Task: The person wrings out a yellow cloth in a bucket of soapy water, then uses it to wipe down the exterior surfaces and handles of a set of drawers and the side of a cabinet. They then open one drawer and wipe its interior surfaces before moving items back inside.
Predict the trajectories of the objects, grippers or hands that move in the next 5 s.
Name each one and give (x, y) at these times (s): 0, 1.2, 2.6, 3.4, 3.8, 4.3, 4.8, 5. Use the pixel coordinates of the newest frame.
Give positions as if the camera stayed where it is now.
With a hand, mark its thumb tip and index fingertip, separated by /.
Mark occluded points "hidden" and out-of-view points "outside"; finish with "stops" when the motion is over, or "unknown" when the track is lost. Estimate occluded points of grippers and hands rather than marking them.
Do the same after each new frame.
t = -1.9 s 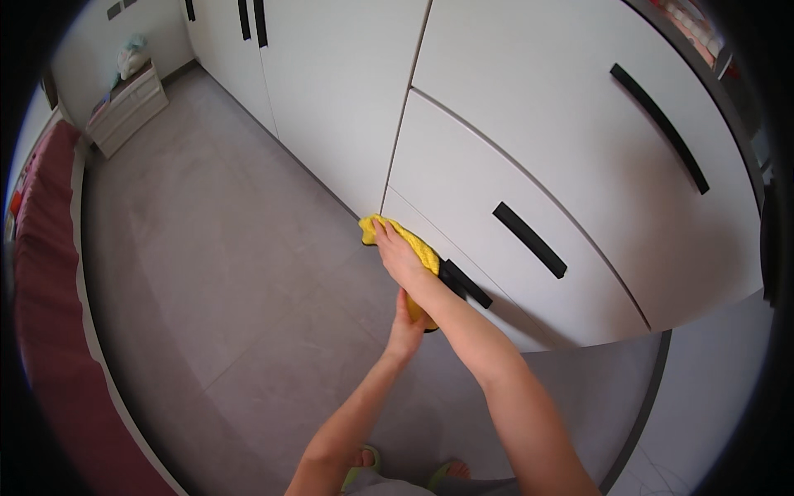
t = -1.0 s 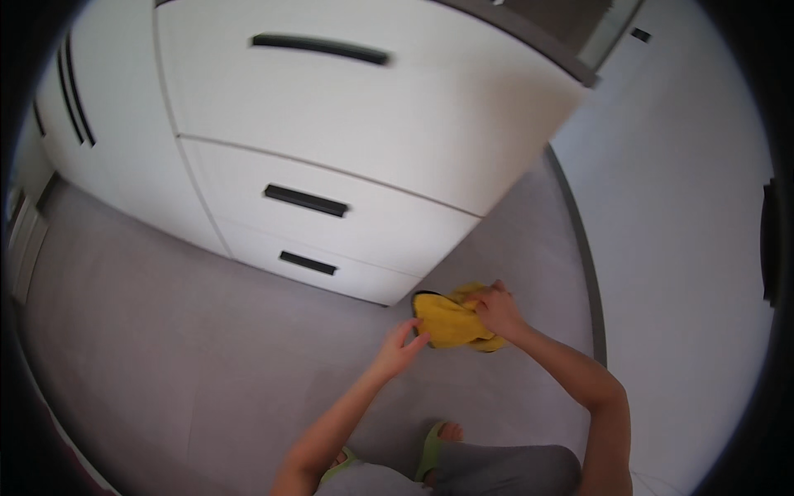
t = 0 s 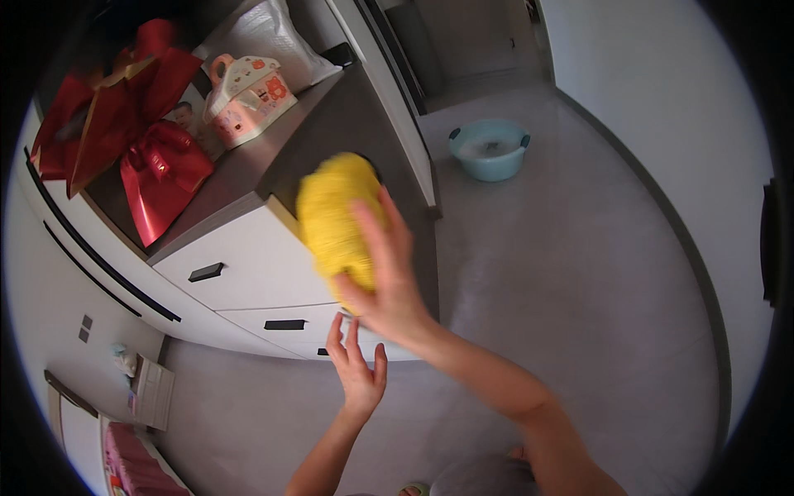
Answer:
yellow cloth: (339, 223) (334, 175) (407, 216) (389, 145) (427, 300) (382, 280) (428, 345) (410, 258)
left hand: (377, 347)/(353, 320) (331, 308)/(330, 281) (311, 154)/(308, 114) (306, 151)/(303, 113) (311, 143)/(316, 108) (377, 345)/(384, 326) (410, 330)/(406, 315) (414, 341)/(413, 319)
right hand: (343, 269)/(359, 205) (335, 188)/(348, 138) (409, 197)/(426, 194) (392, 135)/(404, 126) (433, 272)/(446, 272) (385, 297)/(404, 266) (435, 315)/(453, 310) (408, 268)/(429, 244)

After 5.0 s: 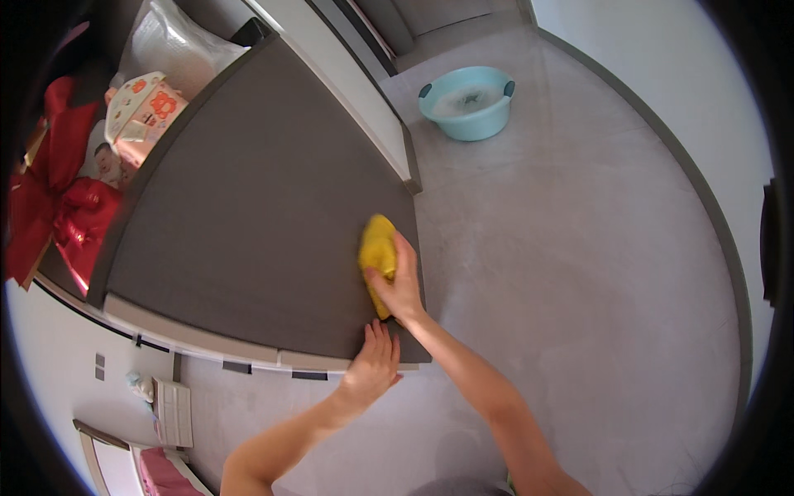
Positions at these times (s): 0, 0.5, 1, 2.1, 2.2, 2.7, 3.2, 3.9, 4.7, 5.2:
yellow cloth: (377, 258) (422, 279) (406, 218) (450, 427) (425, 410) (323, 374) (50, 324) (122, 431) (166, 406) (156, 389)
large white-fronted drawer with black handle: (180, 340) (180, 340) (180, 340) (180, 340) (180, 340) (155, 343) (146, 400) (163, 429) (143, 429) (160, 445)
left hand: (392, 360)/(386, 334) (394, 361)/(394, 342) (398, 367)/(398, 351) (330, 414)/(336, 400) (270, 378)/(283, 369) (157, 327)/(171, 342) (167, 416)/(178, 437) (182, 470)/(195, 488) (143, 456)/(149, 457) (151, 478)/(154, 482)
right hand: (376, 270)/(399, 238) (414, 251)/(437, 240) (405, 222)/(418, 196) (444, 411)/(446, 393) (439, 408)/(438, 388) (278, 317)/(311, 216) unknown

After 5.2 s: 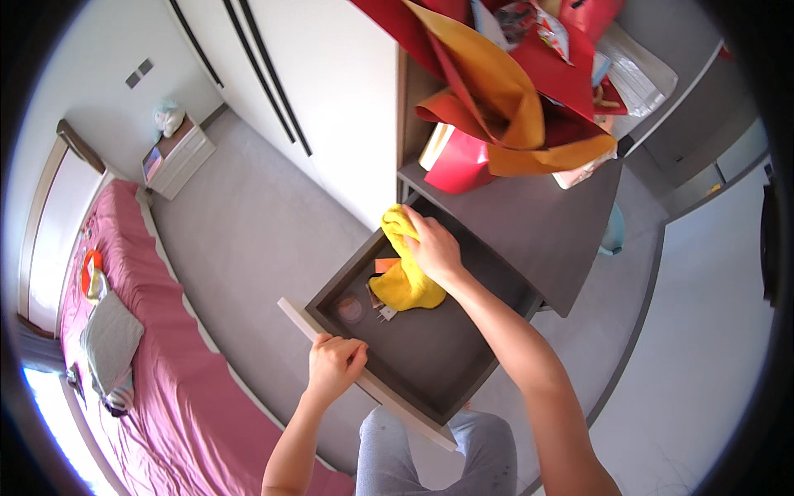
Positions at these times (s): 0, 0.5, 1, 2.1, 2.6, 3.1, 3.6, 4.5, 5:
yellow cloth: (404, 267) (464, 315) (430, 282) (414, 257) (500, 351) (429, 426) (455, 315) (424, 279) (427, 347)
small orange box: (386, 265) (386, 265) (386, 265) (386, 265) (386, 265) (386, 265) (386, 265) (374, 314) (412, 255)
left hand: (363, 348)/(362, 351) (367, 351)/(361, 357) (361, 354)/(353, 362) (349, 347)/(345, 360) (349, 351)/(344, 363) (348, 351)/(342, 362) (349, 355)/(343, 362) (371, 345)/(370, 307) (405, 287)/(399, 249)
right hand: (409, 239)/(409, 207) (455, 300)/(471, 267) (428, 263)/(429, 230) (439, 238)/(440, 208) (523, 344)/(521, 315) (442, 426)/(430, 414) (458, 307)/(480, 281) (426, 264)/(418, 236) (410, 348)/(392, 321)

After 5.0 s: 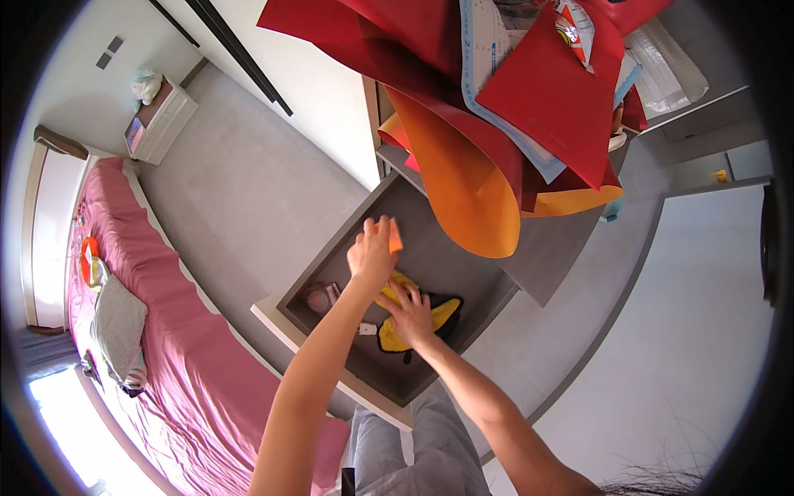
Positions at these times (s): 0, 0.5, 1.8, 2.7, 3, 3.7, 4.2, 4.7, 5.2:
yellow cloth: (409, 316) (402, 315) (408, 319) (371, 283) (361, 308) (427, 336) (495, 290) (477, 318) (408, 386)
small orange box: (392, 237) (407, 205) stops
round clear pinkish container: (318, 298) (314, 300) (370, 261) stops
small clear pinkish bottle: (334, 294) (332, 294) (416, 244) stops
small white plug adapter: (367, 329) (367, 329) (379, 252) (447, 260) stops
left hand: (388, 258)/(382, 220) (348, 294)/(313, 274) (382, 261)/(370, 244) (290, 321)/(266, 315) (292, 321)/(268, 315) (289, 321)/(267, 315) (288, 317)/(267, 309) (288, 319)/(267, 311) (288, 322)/(276, 311)
right hand: (394, 316)/(375, 291) (389, 323)/(376, 295) (388, 322)/(377, 295) (362, 271)/(352, 246) (332, 313)/(318, 304) (399, 365)/(400, 364) (453, 309)/(459, 296) (464, 322)/(459, 305) (400, 371)/(395, 359)

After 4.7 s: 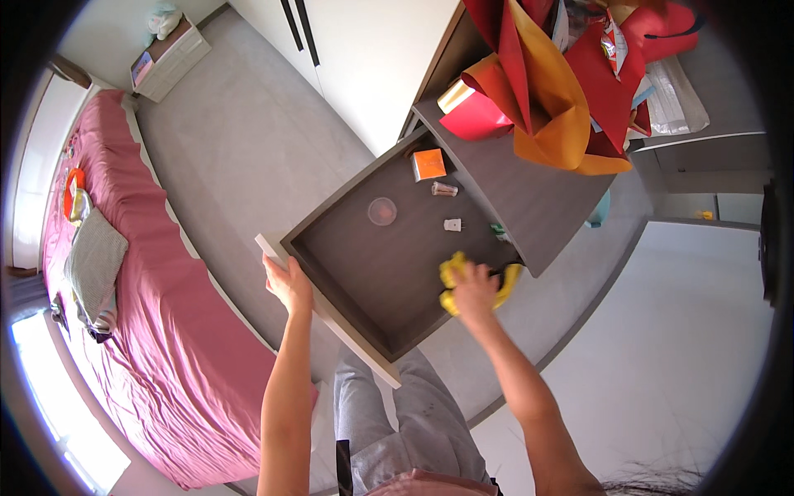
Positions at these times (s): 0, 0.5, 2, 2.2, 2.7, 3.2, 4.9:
yellow cloth: (471, 284) (399, 343) (372, 347) (284, 254) (382, 348) (511, 363) (528, 365)
left hand: (289, 259)/(267, 249) (288, 262)/(276, 251) (334, 338)/(311, 317) (338, 341)/(317, 320) (317, 339)/(311, 330) (350, 361)/(349, 348) (501, 366)/(516, 346)
right hand: (459, 287)/(457, 269) (392, 327)/(389, 315) (373, 337)/(358, 317) (291, 261)/(268, 253) (379, 363)/(371, 365) (506, 355)/(507, 334) (550, 376)/(557, 372)

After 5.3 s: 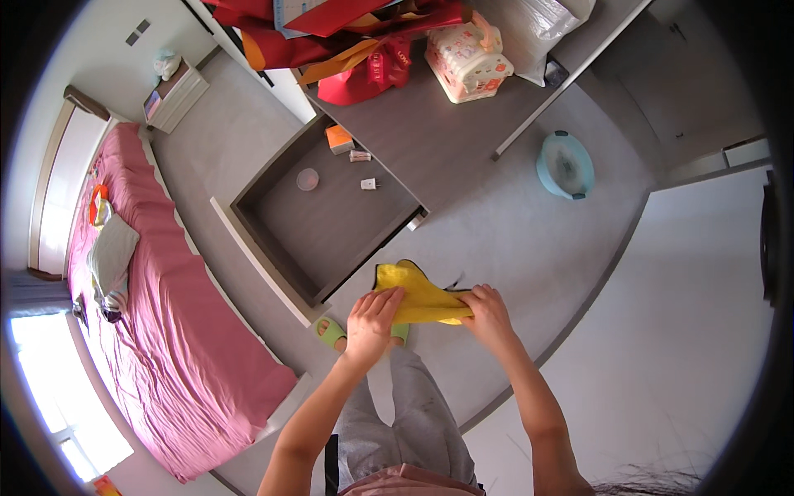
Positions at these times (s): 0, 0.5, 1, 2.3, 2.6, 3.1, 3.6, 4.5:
yellow cloth: (417, 296) (404, 308) (406, 237) (333, 329) (334, 320) (341, 313) (355, 309) (287, 289)
left hand: (390, 312)/(401, 291) (396, 300)/(396, 297) (303, 298)/(283, 280) (287, 302)/(291, 299) (288, 300)/(291, 295) (287, 300)/(292, 300) (291, 299)/(294, 295) (239, 237)/(238, 232)
right hand: (463, 308)/(466, 293) (403, 328)/(408, 310) (413, 243)/(410, 211) (329, 337)/(328, 319) (332, 326)/(336, 307) (336, 321)/(333, 306) (342, 317)/(334, 307) (272, 265)/(278, 253)

